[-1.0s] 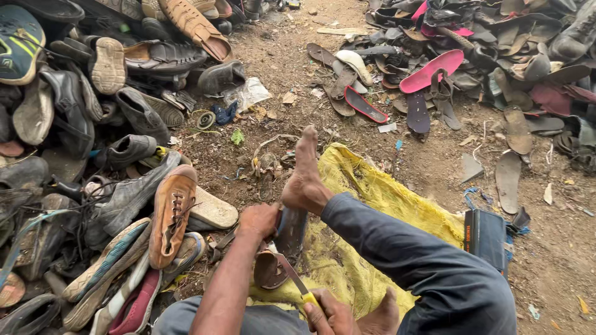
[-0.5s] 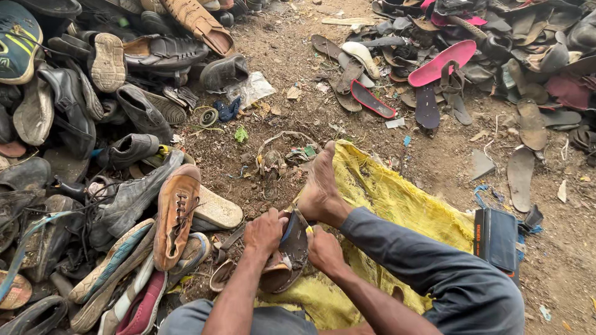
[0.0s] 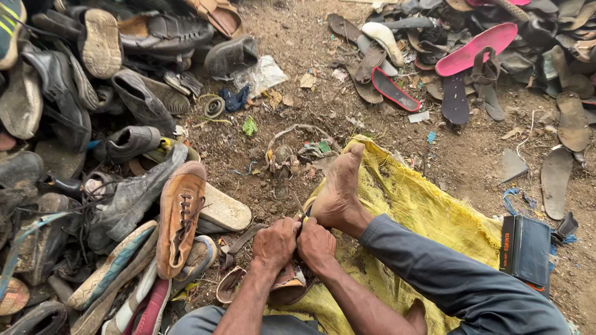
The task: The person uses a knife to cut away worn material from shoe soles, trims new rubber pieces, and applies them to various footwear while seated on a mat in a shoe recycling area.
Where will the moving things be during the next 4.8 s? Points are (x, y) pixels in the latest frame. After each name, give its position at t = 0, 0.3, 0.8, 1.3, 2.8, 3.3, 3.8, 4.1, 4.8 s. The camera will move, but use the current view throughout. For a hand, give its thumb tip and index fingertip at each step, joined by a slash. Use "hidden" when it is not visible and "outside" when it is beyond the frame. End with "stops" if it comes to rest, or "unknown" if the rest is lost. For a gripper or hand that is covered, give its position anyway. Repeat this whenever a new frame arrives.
knife with yellow handle: (304, 216) (318, 244) (310, 255) (295, 250) (300, 289) (314, 269) (315, 273) (304, 265) (323, 273)
dark sandal sole with blue edging: (298, 265) (307, 255) (311, 243) (306, 239) (315, 240) stops
brown leather sandal upper: (277, 277) (287, 276) (282, 276) (273, 274) (258, 266) (260, 247) (269, 245) (266, 244) (259, 245)
left hand: (298, 223)/(288, 230) (291, 223)/(286, 233) (290, 220)/(284, 231) (282, 223)/(273, 231) (284, 283)/(268, 274) (280, 249)/(280, 267) (284, 265)/(281, 275) (285, 274)/(281, 264) (272, 268)/(268, 268)
right hand: (304, 226)/(311, 229) (317, 251)/(322, 244) (312, 267)/(318, 265) (298, 254)/(301, 260) (303, 297)/(307, 307) (314, 274)/(319, 282) (316, 280)/(322, 281) (306, 270)/(314, 274) (325, 278)/(340, 282)

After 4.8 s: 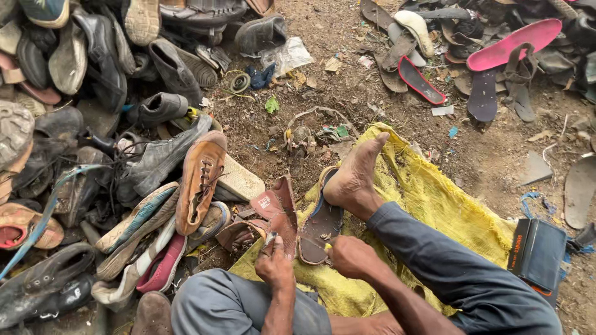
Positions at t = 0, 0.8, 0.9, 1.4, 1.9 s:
knife with yellow handle: (327, 247) (358, 239) stops
dark sandal sole with blue edging: (321, 221) (321, 221) (321, 221) (326, 208) (324, 211)
brown leather sandal upper: (268, 218) (228, 191) (251, 194) stops
left hand: (279, 239)/(276, 239) (304, 223)/(287, 223) (329, 235)/(302, 216) (336, 248)/(312, 216) (331, 250)/(309, 221)
right hand: (329, 251)/(342, 257) (360, 245)/(366, 250) (359, 245)/(367, 251) (356, 249)/(360, 254) (355, 246)/(357, 252)

